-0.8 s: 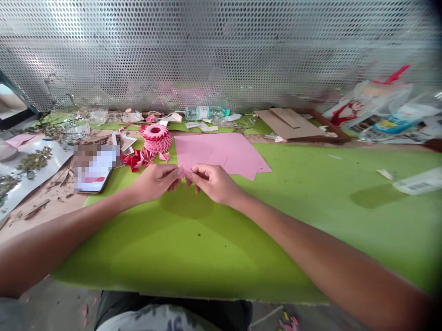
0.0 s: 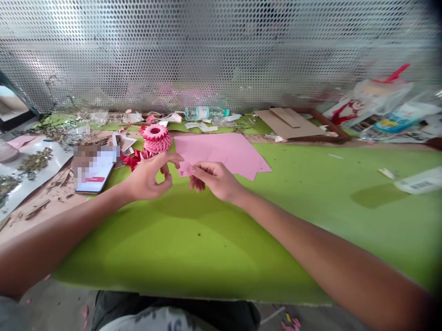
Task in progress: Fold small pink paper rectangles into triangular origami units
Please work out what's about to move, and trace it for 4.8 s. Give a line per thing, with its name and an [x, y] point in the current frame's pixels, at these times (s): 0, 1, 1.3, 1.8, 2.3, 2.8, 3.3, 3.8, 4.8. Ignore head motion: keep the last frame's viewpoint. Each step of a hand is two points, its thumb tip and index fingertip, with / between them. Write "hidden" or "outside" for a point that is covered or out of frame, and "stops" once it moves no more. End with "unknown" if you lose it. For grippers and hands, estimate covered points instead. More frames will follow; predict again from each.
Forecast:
left hand: [171, 175]/[182, 163] [185, 172]/[185, 166] [181, 168]/[184, 164] [184, 171]/[176, 185] [184, 167]/[176, 185] [189, 169]/[178, 186] [181, 172]/[176, 183] [183, 170]/[174, 186] [186, 177]/[177, 192]
right hand: [188, 168]/[191, 182] [187, 173]/[187, 182] [186, 172]/[187, 180] [187, 171]/[186, 179] [186, 179]/[184, 176] [185, 177]/[185, 176] [185, 173]/[185, 165] [188, 169]/[186, 173] [184, 174]/[185, 179]

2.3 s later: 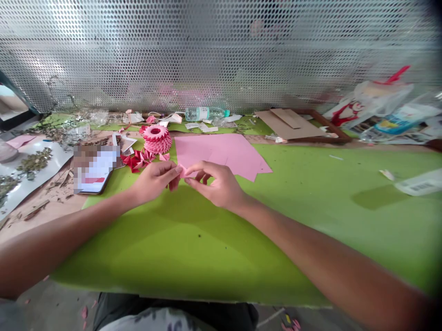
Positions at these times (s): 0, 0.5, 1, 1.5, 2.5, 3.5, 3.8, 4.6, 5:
small folded pink paper unit: [183, 172] [184, 172] [185, 171] [185, 172] [185, 177] [188, 180] [188, 179] [184, 178] hidden
left hand: [184, 167]/[176, 185] [189, 169]/[178, 187] [181, 172]/[176, 183] [183, 170]/[174, 186] [186, 178]/[177, 192] [189, 185]/[184, 195] [188, 179]/[183, 191] [184, 177]/[174, 189] [161, 156]/[151, 165]
right hand: [186, 179]/[184, 177] [185, 177]/[186, 177] [186, 174]/[186, 165] [188, 170]/[186, 174] [185, 175]/[186, 180] [187, 176]/[194, 189] [187, 175]/[191, 186] [184, 179]/[188, 190] [209, 157]/[210, 153]

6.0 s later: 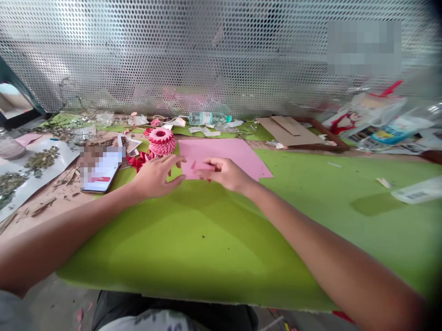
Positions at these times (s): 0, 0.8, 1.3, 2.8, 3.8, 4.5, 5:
small pink paper rectangle: [204, 167] [189, 180] [191, 173] [193, 170] [191, 170] [198, 162] [200, 160]
left hand: [183, 176]/[184, 163] [192, 183]/[190, 178] [189, 171]/[189, 169] [188, 175]/[189, 164] [189, 176]/[188, 159] [173, 157]/[173, 144] [120, 150]/[113, 148]
right hand: [195, 174]/[197, 172] [190, 172]/[191, 188] [192, 174]/[190, 168] [189, 178]/[191, 183] [189, 179]/[193, 185] [196, 168]/[199, 177] [199, 165]/[202, 173]

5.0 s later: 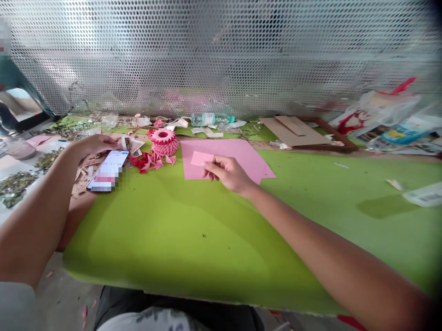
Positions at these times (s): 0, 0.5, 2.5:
left hand: [124, 151]/[118, 148] [121, 151]/[118, 150] [123, 141]/[116, 144]

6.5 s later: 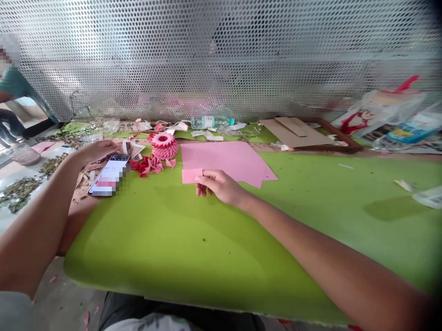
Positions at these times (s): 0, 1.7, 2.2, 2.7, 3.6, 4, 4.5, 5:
small pink paper rectangle: [193, 176] [188, 183] [188, 183] [189, 183] [196, 180] [190, 177] [190, 174] [187, 179]
right hand: [194, 179]/[199, 192] [193, 186]/[197, 194] [193, 186]/[199, 194] [193, 186]/[197, 194] [197, 170]/[197, 179] [194, 177]/[198, 186] [195, 175]/[199, 186] [192, 181]/[190, 180]

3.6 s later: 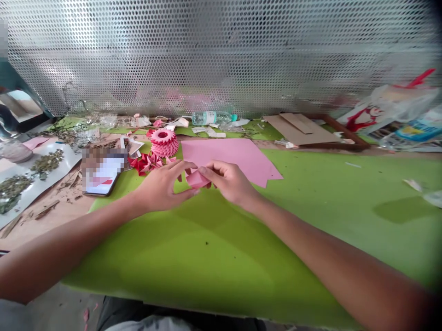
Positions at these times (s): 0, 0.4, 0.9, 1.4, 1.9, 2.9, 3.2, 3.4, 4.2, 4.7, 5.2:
small pink paper rectangle: [198, 178] [191, 176] [192, 173] [188, 177] [191, 178] [193, 180] [193, 180] [191, 180] [189, 176] [195, 177] [206, 160]
left hand: [196, 189]/[196, 170] [189, 172]/[177, 185] [192, 183]/[193, 165] [191, 181]/[188, 177] [192, 174]/[189, 170] [187, 176]/[190, 168] [195, 191]/[194, 172] [193, 186]/[194, 176] [190, 177]/[191, 175] [191, 177]/[192, 175] [177, 162]/[177, 149]
right hand: [199, 168]/[199, 177] [196, 175]/[200, 185] [197, 174]/[201, 185] [193, 180]/[192, 178] [198, 179]/[191, 168] [194, 174]/[202, 185] [193, 174]/[199, 184] [193, 177]/[195, 185] [195, 175]/[192, 174] [190, 184]/[191, 189] [201, 168]/[203, 175]

